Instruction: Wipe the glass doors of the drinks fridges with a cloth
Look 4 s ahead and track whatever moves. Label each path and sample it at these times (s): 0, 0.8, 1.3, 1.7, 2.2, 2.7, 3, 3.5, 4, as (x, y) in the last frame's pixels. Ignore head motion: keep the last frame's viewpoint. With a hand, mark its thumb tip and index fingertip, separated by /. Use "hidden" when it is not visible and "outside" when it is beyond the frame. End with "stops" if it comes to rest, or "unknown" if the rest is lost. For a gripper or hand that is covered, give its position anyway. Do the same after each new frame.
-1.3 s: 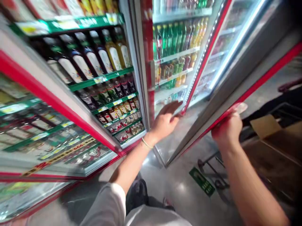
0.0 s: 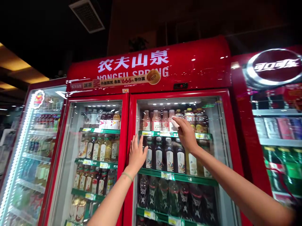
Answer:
white cloth: (176, 122) (145, 110) (146, 102) (145, 107) (149, 107) (168, 103) (175, 104) (186, 104) (205, 105)
left hand: (146, 146)/(143, 136) (132, 139)/(128, 129) (135, 142)/(137, 132) (145, 146)/(147, 137) (145, 147)/(147, 138) (144, 146)/(147, 138) (152, 147)/(152, 137) (168, 150)/(170, 141) (167, 150)/(170, 142)
right hand: (179, 127)/(172, 119) (137, 113)/(134, 105) (138, 109)/(136, 101) (138, 112)/(134, 105) (142, 112)/(138, 104) (156, 110)/(155, 101) (163, 111)/(161, 102) (178, 110)/(174, 102) (195, 108)/(193, 97)

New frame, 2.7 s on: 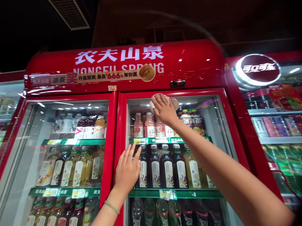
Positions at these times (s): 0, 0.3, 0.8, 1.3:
white cloth: (164, 103) (172, 105) (184, 104) (204, 105)
left hand: (137, 160)/(141, 148) (148, 159)/(147, 146) (167, 162)/(170, 150) (166, 162)/(169, 150)
right hand: (151, 111)/(148, 101) (159, 113)/(156, 102) (176, 112)/(170, 103) (193, 109)/(190, 97)

